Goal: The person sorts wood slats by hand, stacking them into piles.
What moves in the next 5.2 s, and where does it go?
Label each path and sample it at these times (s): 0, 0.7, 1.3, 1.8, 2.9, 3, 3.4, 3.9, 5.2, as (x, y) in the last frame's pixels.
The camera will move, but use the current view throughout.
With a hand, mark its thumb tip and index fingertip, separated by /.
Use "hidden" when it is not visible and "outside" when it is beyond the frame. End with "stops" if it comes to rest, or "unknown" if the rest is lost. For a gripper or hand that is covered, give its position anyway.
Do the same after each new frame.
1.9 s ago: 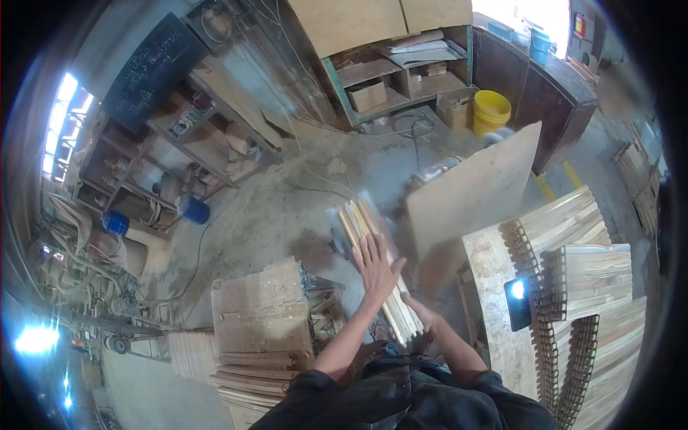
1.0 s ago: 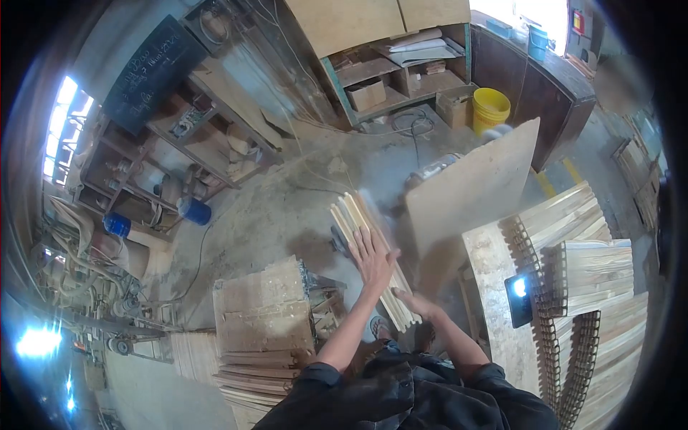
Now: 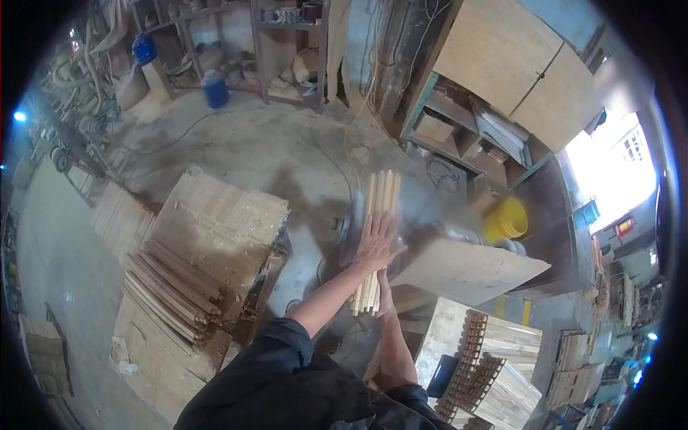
bundle of pale wood slats: (375, 245) (367, 291) (373, 239) (360, 297) (370, 314) (373, 341) (397, 395) (406, 426) outside
left hand: (404, 244)/(396, 216) (403, 251)/(392, 220) (399, 251)/(387, 222) (391, 269)/(384, 238) (362, 241)/(390, 261) (379, 250)/(403, 272) (440, 324)/(435, 348) (439, 361)/(436, 374) (434, 375)/(432, 374)
right hand: (387, 267)/(359, 269) (375, 323)/(343, 331) (374, 272)/(364, 278) (359, 330)/(342, 334) (385, 360)/(358, 359) (375, 386)/(353, 385) outside outside outside

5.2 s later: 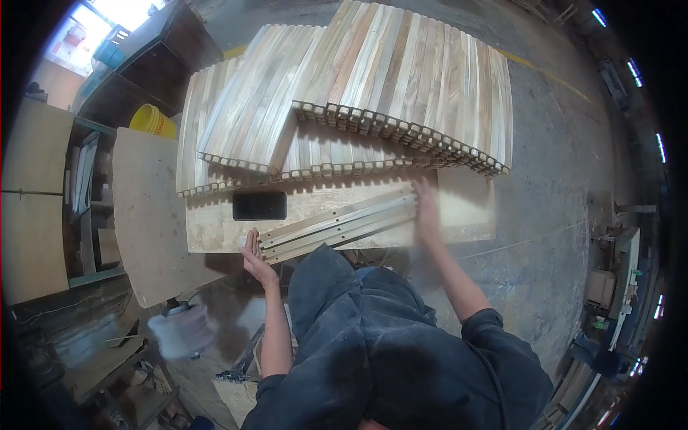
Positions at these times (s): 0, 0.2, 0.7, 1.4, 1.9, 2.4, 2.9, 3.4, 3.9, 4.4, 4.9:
left hand: (239, 247)/(250, 231) (239, 247)/(250, 231) (240, 247)/(251, 232) (332, 238)/(323, 215) (349, 244)/(348, 211) (285, 264)/(258, 254) (283, 261)/(259, 251) (283, 261)/(262, 249) (282, 262)/(265, 252) (282, 267)/(262, 254) (345, 247)/(343, 221)
right hand: (426, 195)/(425, 178) (429, 192)/(427, 178) (426, 191)/(425, 178) (434, 195)/(433, 184) (431, 201)/(430, 189) (427, 198)/(425, 188) (428, 196)/(424, 187) (426, 196)/(423, 188) (427, 196)/(426, 187) (423, 201)/(423, 192) (444, 214)/(445, 203)

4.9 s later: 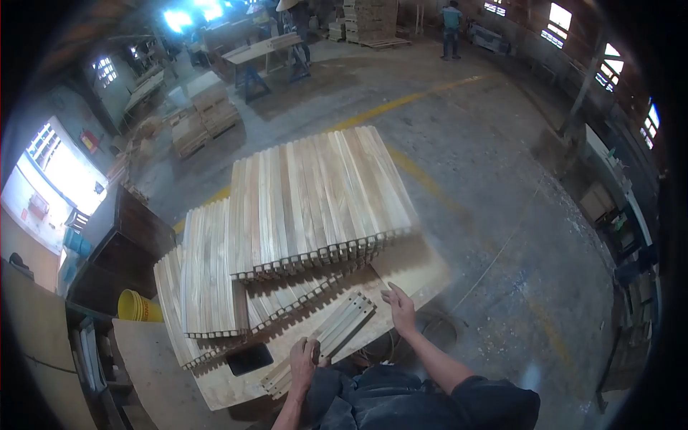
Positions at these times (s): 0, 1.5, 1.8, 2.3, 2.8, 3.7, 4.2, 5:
bundle of pale wood slats: (323, 344) (191, 278) (192, 274) (193, 279) (193, 277) (191, 281) (184, 278) (184, 278)
left hand: (327, 361)/(314, 343) (176, 267)/(182, 268) (177, 265)/(183, 266) (180, 264)/(186, 265) (180, 263)/(186, 265) (172, 268)/(167, 267) (322, 429)/(323, 429) outside
right hand: (391, 293)/(389, 284) (314, 320)/(326, 326) (313, 319)/(325, 325) (311, 320)/(325, 325) (310, 320)/(324, 325) (311, 319)/(321, 324) (202, 404)/(187, 406) (279, 409)/(254, 394)

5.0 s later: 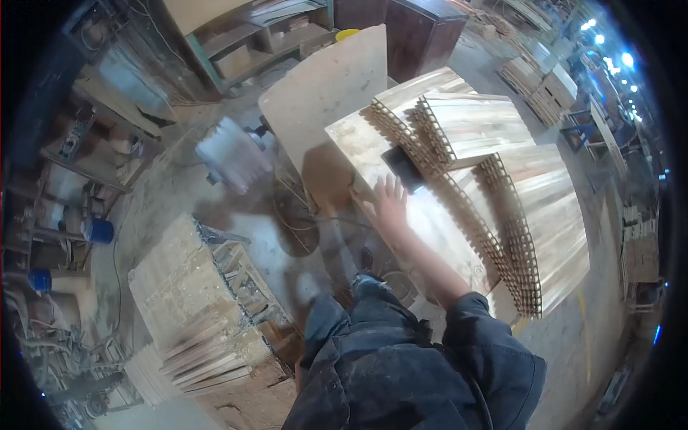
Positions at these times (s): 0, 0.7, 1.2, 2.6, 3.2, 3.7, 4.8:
bundle of pale wood slats: hidden hidden outside (215, 408) (239, 426) stops
left hand: (307, 350)/(304, 347) (337, 308)/(338, 256) outside (244, 382)/(249, 377) (275, 401)/(277, 392) (277, 402)/(280, 398) (276, 385)/(275, 383)
right hand: (365, 204)/(382, 177) (340, 249)/(344, 246) (258, 335)/(259, 326) (258, 383)/(247, 373) (280, 398)/(269, 392) (251, 378)/(241, 370) (266, 412)/(239, 404)

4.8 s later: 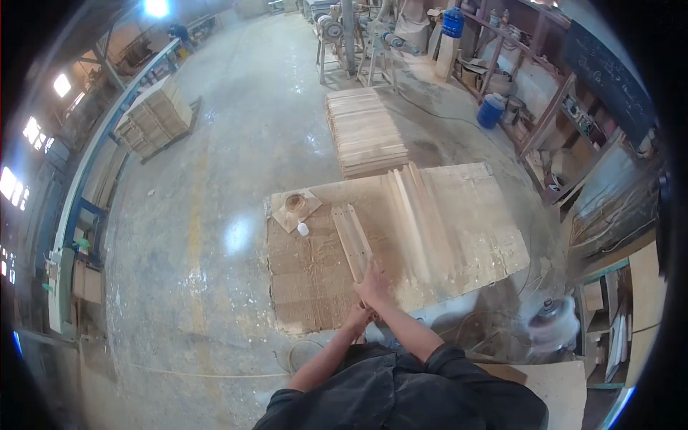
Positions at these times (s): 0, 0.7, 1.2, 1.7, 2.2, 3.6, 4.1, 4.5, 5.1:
bundle of pale wood slats: (356, 250) (560, 304) (561, 339) (544, 356) (498, 298) (573, 345) (573, 336) (575, 339) (569, 354)
left hand: (376, 304)/(376, 301) (364, 320)/(362, 323) (396, 321)/(390, 320) (420, 329)/(416, 322) (473, 263)/(481, 235) (535, 356)/(530, 366) (526, 357)/(522, 361) (534, 340)/(529, 350) (547, 366)/(544, 341)
right hand: (355, 283)/(374, 257) (541, 310)/(553, 310) (542, 343)/(554, 348) (506, 369)/(525, 368) (488, 359)/(504, 321) (569, 339)/(582, 330) (542, 338)/(545, 358) (535, 349)/(541, 364) (531, 366)/(526, 359)

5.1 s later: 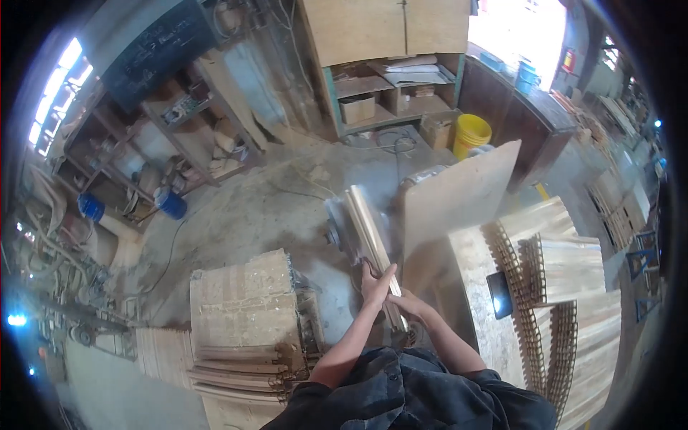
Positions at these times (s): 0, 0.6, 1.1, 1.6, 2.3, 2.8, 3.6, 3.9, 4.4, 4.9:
bundle of pale wood slats: (377, 256) (375, 261) (378, 258) (377, 260) (378, 262) (379, 268) (377, 269) (376, 269) (379, 269) (382, 275)
left hand: (394, 267)/(365, 261) (379, 261)/(379, 262) (380, 257)/(380, 259) (380, 259)/(382, 261) (372, 257)/(378, 260) (374, 259)/(378, 262) (379, 268)/(380, 268) (379, 266)/(380, 266) (380, 265)/(382, 266) (384, 274)/(385, 275)
right hand: (385, 299)/(381, 292) (393, 286)/(375, 299) (394, 284)/(378, 298) (392, 280)/(377, 296) (391, 289)/(378, 303) (392, 299)/(380, 308) (391, 294)/(375, 306) (389, 297)/(382, 302) (393, 297)/(386, 306) (394, 310)/(382, 316)

